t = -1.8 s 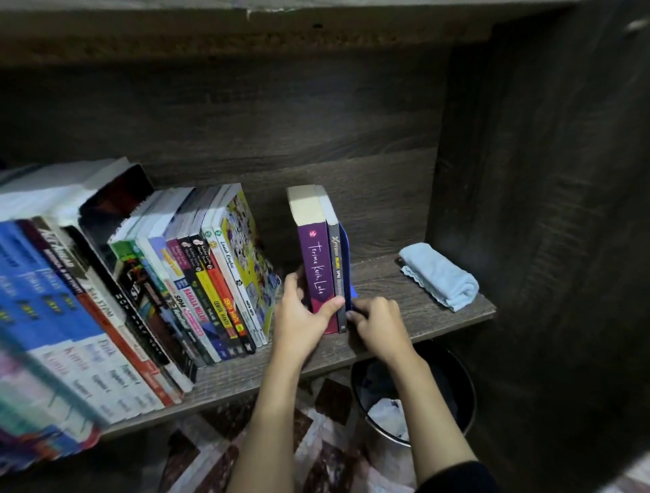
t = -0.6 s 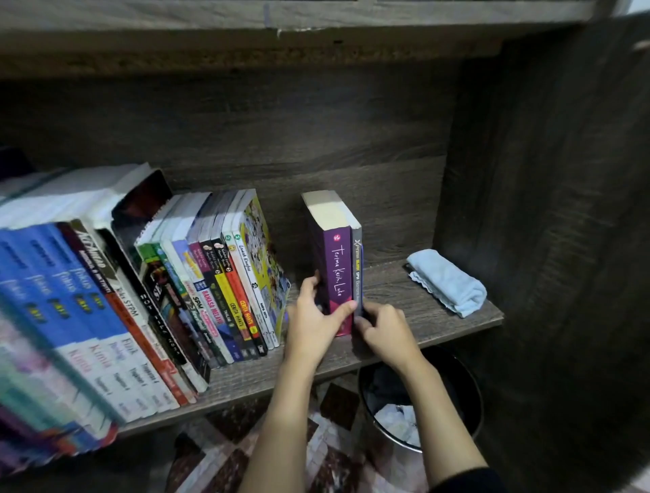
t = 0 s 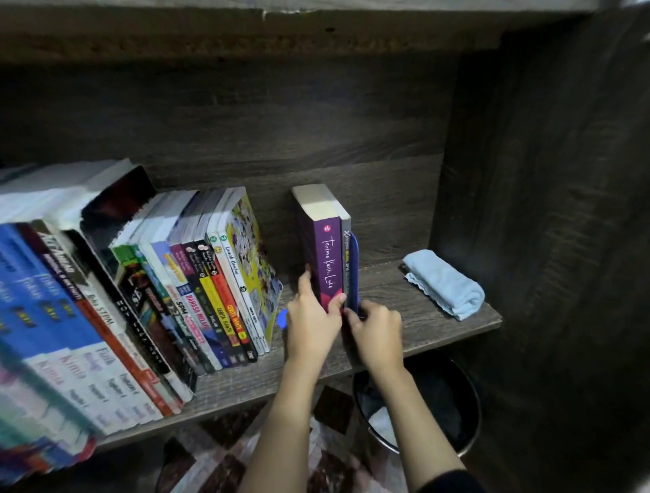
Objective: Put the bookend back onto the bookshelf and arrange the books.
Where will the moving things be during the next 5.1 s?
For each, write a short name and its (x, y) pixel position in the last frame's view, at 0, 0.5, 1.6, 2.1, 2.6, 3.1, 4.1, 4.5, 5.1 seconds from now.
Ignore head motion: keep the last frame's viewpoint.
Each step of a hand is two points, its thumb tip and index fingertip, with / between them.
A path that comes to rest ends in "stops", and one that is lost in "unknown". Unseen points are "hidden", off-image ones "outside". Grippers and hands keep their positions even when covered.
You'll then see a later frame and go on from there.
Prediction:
blue metal bookend: (353, 272) (355, 277) (354, 275) (355, 276) (356, 274) (342, 274) (314, 279) stops
thick purple book and thin grey book: (326, 254) (328, 259) (328, 258) (328, 259) (330, 257) (319, 258) (290, 269) stops
bunch of thin colorful paperbacks: (225, 282) (225, 282) (225, 282) (213, 271) (237, 260) (227, 257) stops
left hand: (338, 290)/(306, 263) (325, 295)/(312, 278) (267, 305)/(200, 282) (265, 292)/(194, 287) (273, 280)/(206, 271) (257, 275)/(207, 275) (261, 276)/(209, 279) (262, 277)/(212, 278) (260, 271)/(214, 276)
right hand: (347, 306)/(350, 308) (325, 312)/(349, 291) (318, 306)/(350, 302) (317, 306)/(352, 298) (320, 305)/(355, 292) (307, 305)/(338, 288) (311, 321)/(311, 287) (318, 317)/(304, 292) (315, 317)/(304, 290)

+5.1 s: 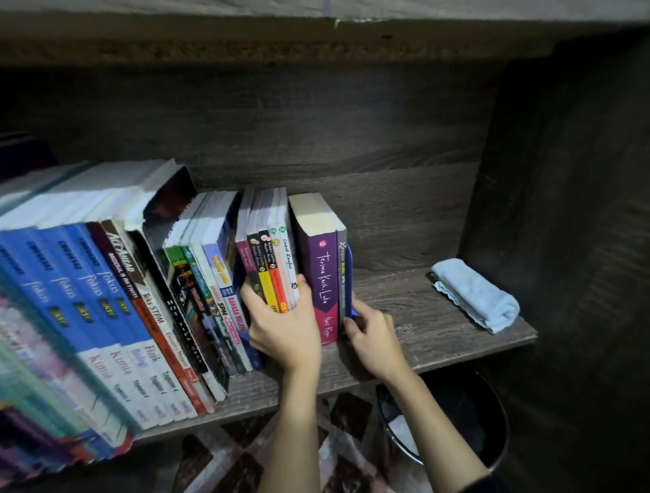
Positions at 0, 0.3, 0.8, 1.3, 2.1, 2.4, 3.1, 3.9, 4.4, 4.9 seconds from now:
bunch of thin colorful paperbacks: (269, 261) (266, 244) (277, 259) (291, 275) (291, 279) (291, 275) (291, 280) (277, 292) stops
white and lavender paperback: (223, 283) (223, 283) (223, 283) (223, 283) (223, 283) (223, 283) (223, 283) (223, 283) (222, 276) (236, 271)
left hand: (298, 274)/(253, 277) (297, 259)/(248, 263) (306, 270)/(260, 278) (326, 299)/(271, 269) (318, 317)/(276, 274) (318, 315)/(271, 277) (317, 320)/(263, 283) (252, 332)/(221, 294) (264, 329)/(225, 286) (272, 304)/(218, 269)
right hand: (346, 321)/(334, 294) (346, 320)/(337, 291) (347, 318)/(336, 291) (348, 318)/(340, 288) (347, 321)/(339, 292) (333, 319)/(338, 296) (310, 308)/(350, 262) (274, 298)/(352, 243) stops

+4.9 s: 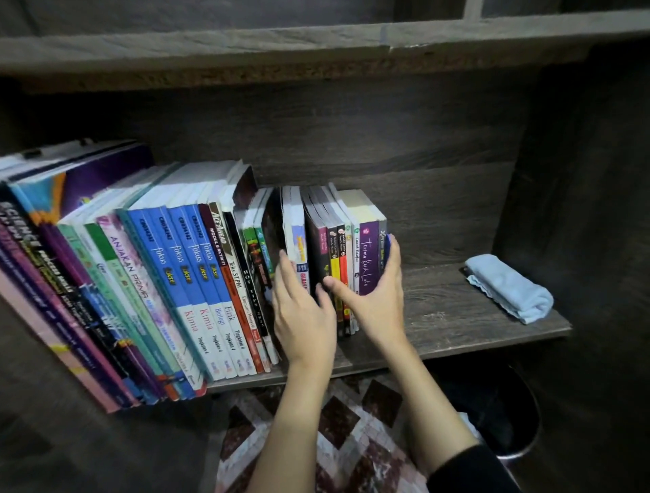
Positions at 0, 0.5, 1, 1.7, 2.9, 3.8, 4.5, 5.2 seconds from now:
blue metal bookend: (388, 254) (387, 269) (389, 269) (382, 270) (377, 272) (377, 272) (379, 283) (377, 273)
thick purple book and thin grey book: (369, 248) (366, 260) (366, 260) (366, 260) (366, 260) (358, 262) stops
bunch of thin colorful paperbacks: (333, 260) (311, 262) stops
white and lavender paperback: (297, 249) (293, 247) (297, 237) (294, 248) (290, 259) stops
left hand: (320, 283)/(278, 251) (303, 275)/(266, 246) (313, 267)/(288, 247) (306, 274)/(279, 246) (305, 263)/(284, 187) (279, 278)/(275, 210) (303, 298)/(303, 293) (327, 302)/(311, 299)
right hand: (324, 277)/(390, 233) (382, 296)/(388, 260) (386, 299)/(385, 263) (372, 300)/(362, 276) (374, 302)/(374, 275) (373, 297)/(377, 280) (334, 317)/(336, 305) (366, 299)/(370, 289)

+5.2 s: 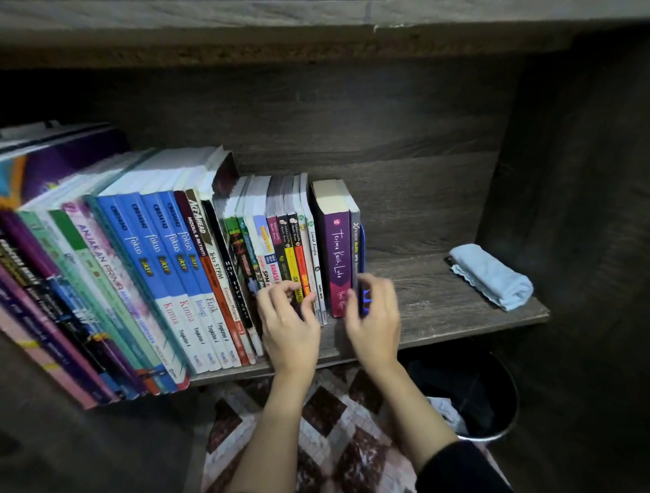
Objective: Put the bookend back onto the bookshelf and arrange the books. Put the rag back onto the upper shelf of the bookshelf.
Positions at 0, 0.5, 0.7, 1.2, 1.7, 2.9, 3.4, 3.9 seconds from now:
light blue rag: (491, 275) (491, 275) (491, 275) (491, 275) (491, 275) (491, 275) (499, 280) (513, 318)
left hand: (313, 292)/(297, 289) (323, 293)/(301, 286) (320, 294)/(304, 289) (339, 298)/(312, 286) (329, 297)/(317, 287) (459, 262)/(475, 229) (471, 279)/(485, 260) (491, 317)/(493, 295)
right hand: (352, 288)/(356, 278) (362, 300)/(362, 290) (362, 301)/(363, 293) (358, 299)/(361, 292) (361, 305)/(361, 290) (488, 309)/(496, 270) (508, 311)/(517, 281) (550, 352)/(542, 321)

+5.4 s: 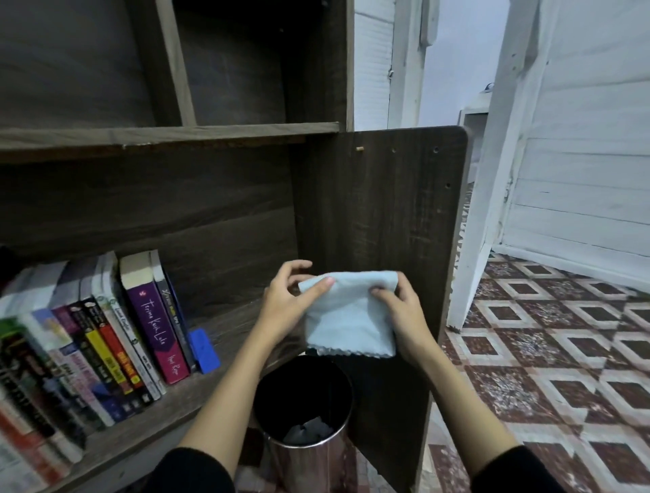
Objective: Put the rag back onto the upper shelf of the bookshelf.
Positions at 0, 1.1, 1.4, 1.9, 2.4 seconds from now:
light blue rag: (349, 313) (284, 81) (270, 64) (270, 114) (273, 116)
left hand: (336, 281)/(316, 267) (250, 93)/(249, 36) (242, 75)/(240, 41) (227, 111)/(222, 105) (232, 114)/(229, 108)
right hand: (372, 290)/(370, 285) (317, 91)/(310, 59) (302, 65)/(304, 52) (290, 104)/(288, 107) (293, 108)/(295, 107)

